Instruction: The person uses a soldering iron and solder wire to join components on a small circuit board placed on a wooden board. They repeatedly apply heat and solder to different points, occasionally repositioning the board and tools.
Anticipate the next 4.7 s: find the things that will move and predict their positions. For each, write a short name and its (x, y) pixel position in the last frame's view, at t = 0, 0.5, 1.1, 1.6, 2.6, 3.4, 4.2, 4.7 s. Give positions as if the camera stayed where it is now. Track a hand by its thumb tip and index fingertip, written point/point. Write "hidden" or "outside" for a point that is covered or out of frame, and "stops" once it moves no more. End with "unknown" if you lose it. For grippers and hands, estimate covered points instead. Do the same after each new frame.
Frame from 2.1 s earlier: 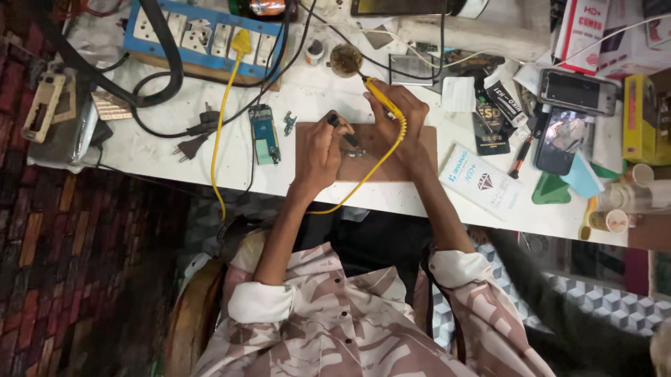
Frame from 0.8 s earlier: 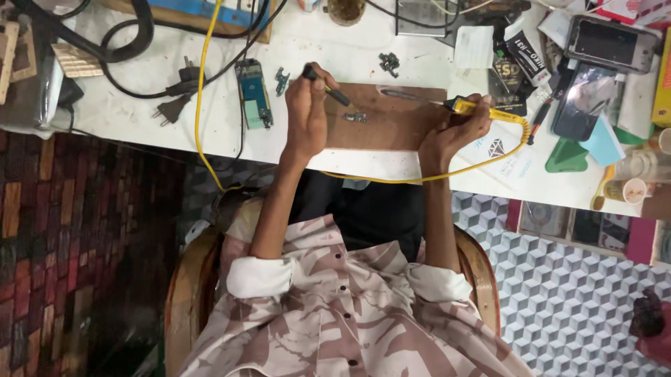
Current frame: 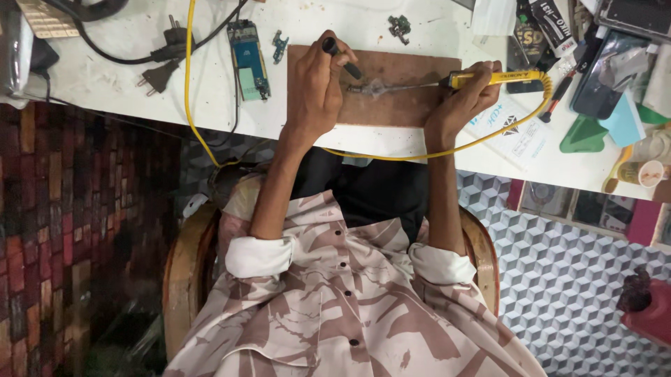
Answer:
yellow soldering iron: (458, 80) (458, 78) (454, 75) (455, 74) (459, 76) (429, 74) (427, 75) (424, 77)
right hand: (490, 68)/(470, 80) (489, 66)/(469, 77) (485, 62)/(468, 76) (487, 62)/(469, 73) (491, 66)/(475, 73) (449, 49)/(447, 56) (439, 55)/(435, 72) (435, 56)/(432, 74)

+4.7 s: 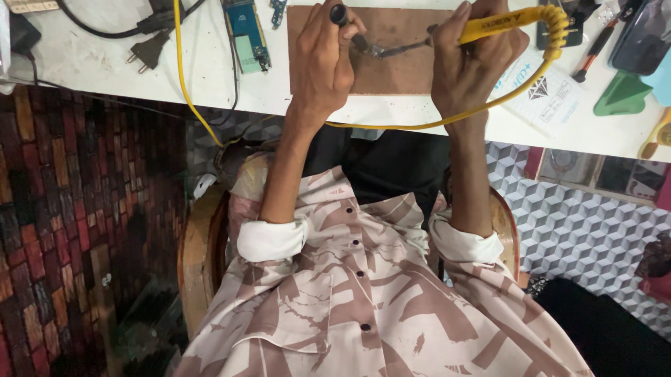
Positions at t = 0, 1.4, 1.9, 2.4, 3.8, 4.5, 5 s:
yellow soldering iron: (446, 35) (440, 60) (449, 53) outside (502, 47) (496, 53) (498, 46)
small circuit board with metal connector: (371, 49) (378, 55) (379, 55) (386, 50) stops
left hand: (348, 21)/(356, 19) (346, 25)/(353, 22) (341, 28)/(353, 19) (337, 10)/(348, 17) (333, 14)/(342, 17) (339, 17)/(352, 17) (329, 17)/(337, 16)
right hand: (459, 8)/(456, 30) (452, 49)/(442, 53) (452, 46)/(460, 55) outside (544, 42)/(518, 44) (537, 45)/(511, 44) (536, 43)/(517, 33)

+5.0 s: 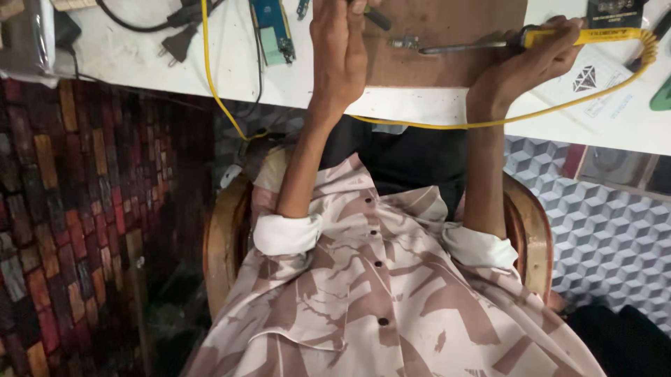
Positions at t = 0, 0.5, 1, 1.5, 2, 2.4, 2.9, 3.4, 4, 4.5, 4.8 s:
black and green precision screwdriver: (368, 12) (376, 13) (376, 9) (379, 11) (380, 9) (381, 5) (378, 6) (382, 9) stops
left hand: (352, 7)/(360, 6) (363, 4)/(375, 3) outside/(379, 0) (370, 2)/(379, 5) outside/(384, 1) (374, 3)/outside (372, 8)/outside (374, 14)/outside (372, 13)/outside (369, 22)/outside (373, 15)/outside
right hand: (574, 36)/(553, 26) (575, 30)/(547, 38) (570, 24)/(542, 39) (569, 32)/(547, 29) (572, 30)/(542, 40) (569, 32)/(537, 41) (569, 32)/(537, 42) (570, 32)/(538, 47) (571, 35)/(543, 46) (575, 32)/(551, 34) (576, 30)/(549, 46)

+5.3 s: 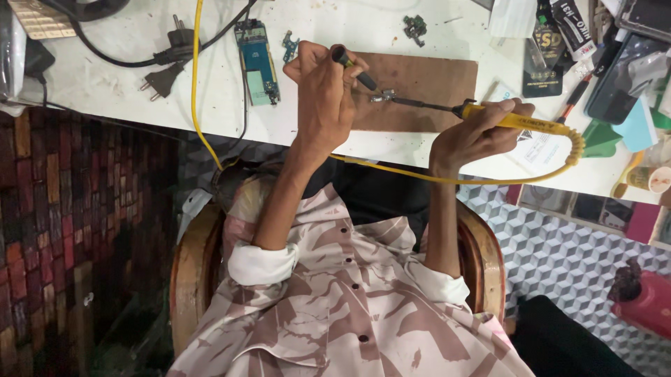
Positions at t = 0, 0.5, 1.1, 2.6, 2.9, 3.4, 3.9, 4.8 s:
yellow soldering iron: (472, 112) (453, 123) (430, 143) (493, 162) (495, 164) (495, 163) (504, 76) (488, 89)
black and green precision screwdriver: (355, 69) (360, 73) (358, 72) (344, 82) (349, 72) (359, 86) (355, 83) (350, 75)
small circuit board with metal connector: (383, 96) (381, 95) (377, 85) (374, 88) (390, 113) (389, 102) (390, 95) (386, 89)
left hand: (347, 71)/(357, 47) (352, 75)/(357, 55) (358, 76)/(356, 56) (339, 84)/(348, 80) (339, 76)/(354, 67) (354, 87)/(365, 82) (355, 77)/(364, 76) (351, 75)/(359, 66)
right hand: (512, 104)/(495, 106) (476, 119)/(482, 123) (442, 158)/(445, 147) (520, 177)/(508, 164) (524, 178)/(511, 166) (522, 178)/(510, 160) (542, 90)/(514, 79) (534, 89)/(504, 86)

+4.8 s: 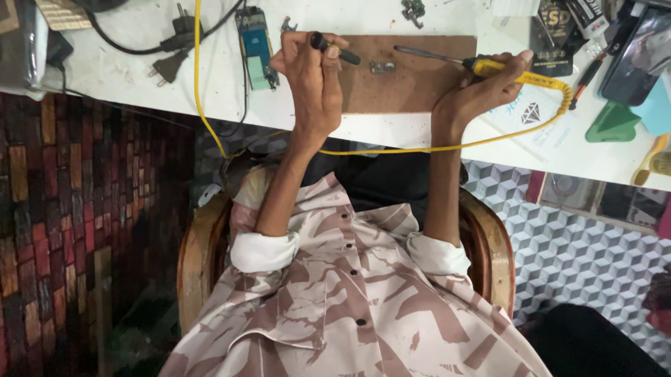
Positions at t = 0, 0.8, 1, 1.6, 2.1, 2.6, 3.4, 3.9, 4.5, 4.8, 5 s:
yellow soldering iron: (482, 66) (479, 73) (482, 76) (486, 83) (486, 84) (483, 84) (511, 62) outside outside stops
black and green precision screwdriver: (338, 50) (344, 55) (347, 58) (341, 55) (342, 54) (340, 53) (342, 59) (340, 61) (346, 67) stops
left hand: (337, 49)/(346, 42) (342, 53)/(354, 50) (335, 57)/(348, 57) (329, 60)/(339, 41) (328, 56)/(342, 45) (330, 57)/(332, 23) (334, 59)/(331, 35) (327, 70)/(335, 41) (333, 77)/(344, 58) (333, 71)/(343, 54) (334, 71)/(344, 55)
right hand: (528, 62)/(498, 62) (524, 70)/(495, 69) (527, 71)/(496, 70) (531, 79)/(499, 82) (531, 78)/(500, 83) (531, 79)/(500, 86) (560, 54)/(522, 53) outside outside stops

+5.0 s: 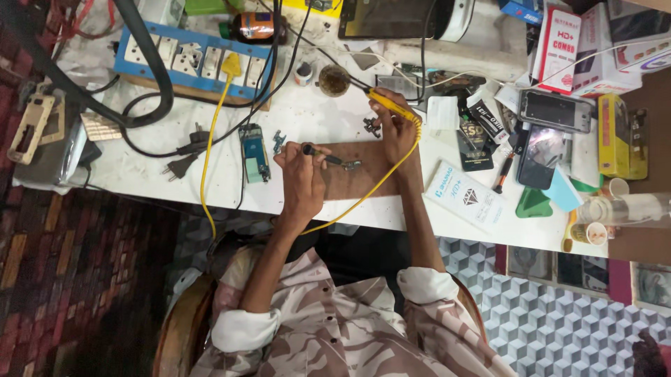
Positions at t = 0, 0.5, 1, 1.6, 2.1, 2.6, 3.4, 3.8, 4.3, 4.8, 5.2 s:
yellow soldering iron: (377, 96) (410, 126) (426, 163) (425, 163) (426, 163) (426, 164) (434, 166) (433, 151) (430, 160) (427, 159) (424, 157)
left hand: (317, 159)/(323, 148) (317, 156)/(322, 146) (314, 153)/(322, 138) (311, 149)/(315, 132) (310, 148)/(313, 127) (312, 150)/(324, 141) (311, 148)/(316, 133) (315, 148)/(323, 142) (311, 149)/(318, 132) (311, 148)/(320, 141) (314, 149)/(320, 140)
right hand: (376, 105)/(375, 91) (430, 129)/(414, 124) (451, 158)/(434, 159) (451, 157)/(433, 162) (451, 158)/(435, 163) (452, 160)/(436, 161) (459, 163)/(441, 169) (463, 148)/(444, 154) (462, 156)/(442, 158) (459, 156)/(440, 152) (457, 152)/(436, 158)

